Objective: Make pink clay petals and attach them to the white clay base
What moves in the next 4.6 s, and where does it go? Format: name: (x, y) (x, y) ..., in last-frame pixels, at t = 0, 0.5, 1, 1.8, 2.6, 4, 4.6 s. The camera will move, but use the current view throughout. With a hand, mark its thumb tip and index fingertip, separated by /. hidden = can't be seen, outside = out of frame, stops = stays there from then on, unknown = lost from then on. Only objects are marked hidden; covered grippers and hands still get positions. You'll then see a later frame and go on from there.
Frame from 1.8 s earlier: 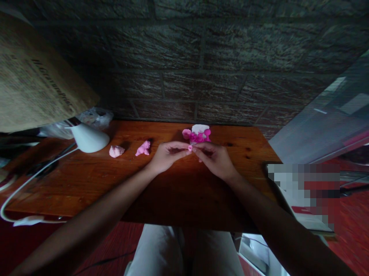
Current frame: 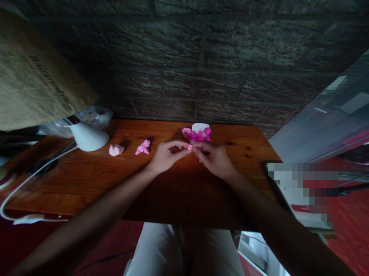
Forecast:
small pink clay rosebud: (190, 147) (190, 147) (191, 150) (191, 150) (187, 146) (188, 159) (189, 162)
bright pink clay lump: (143, 147) (143, 147) (143, 147) (143, 147) (143, 147) (152, 143) (146, 137)
left hand: (192, 152)/(191, 148) (191, 152)/(191, 148) (191, 153)/(193, 150) (191, 153)/(193, 150) (190, 149)/(189, 146) (155, 145)/(156, 142) (150, 141)/(154, 134)
right hand: (194, 149)/(188, 150) (194, 149)/(191, 150) (195, 152)/(192, 153) (194, 150)/(192, 152) (192, 152)/(184, 149) (193, 161)/(188, 162) (189, 159)/(184, 159)

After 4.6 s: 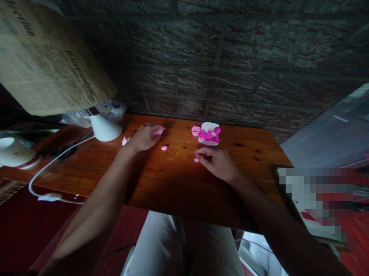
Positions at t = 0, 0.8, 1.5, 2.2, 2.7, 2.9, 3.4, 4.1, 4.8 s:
small pink clay rosebud: (196, 159) (196, 159) (196, 159) (196, 159) (196, 159) (196, 159) (196, 159) (204, 156) (194, 134)
bright pink clay lump: (157, 132) (149, 143) stops
tiny pink clay scrap: (164, 148) (195, 145) (196, 148) (199, 148) (177, 140) (163, 144) (157, 148) (160, 144) (160, 144)
left hand: (160, 136)/(164, 130) (197, 148)/(196, 147) (199, 152)/(199, 149) (202, 150)/(199, 153) (180, 142)/(180, 139) (165, 145)/(165, 144) (158, 150)/(161, 149) (205, 159)/(205, 157) (195, 134)/(197, 131)
right hand: (198, 156)/(193, 157) (194, 153)/(194, 149) (197, 151)/(193, 149) (198, 150)/(197, 149) (216, 137)/(213, 138) (214, 138)/(210, 140) (211, 146)/(208, 141) (214, 144)/(210, 137) (211, 143)/(209, 138)

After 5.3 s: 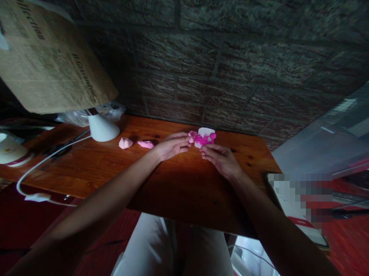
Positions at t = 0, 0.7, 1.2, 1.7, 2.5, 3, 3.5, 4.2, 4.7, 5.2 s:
small pink clay rosebud: (191, 140) (192, 142) (193, 142) (192, 144) (192, 144) (195, 144) (196, 144) (196, 145) (194, 144) (197, 146)
left hand: (192, 140)/(191, 139) (192, 142)/(192, 140) (193, 142)/(192, 139) (194, 143)/(193, 141) (194, 140)/(193, 142) (193, 144)/(195, 139) (192, 146)/(196, 139) (194, 146)/(196, 139) (195, 145)/(198, 138) (197, 150)/(197, 144)
right hand: (203, 150)/(202, 148) (203, 151)/(202, 147) (204, 150)/(203, 145) (202, 151)/(204, 147) (203, 150)/(204, 144) (206, 148)/(208, 142) (205, 149)/(205, 144) stops

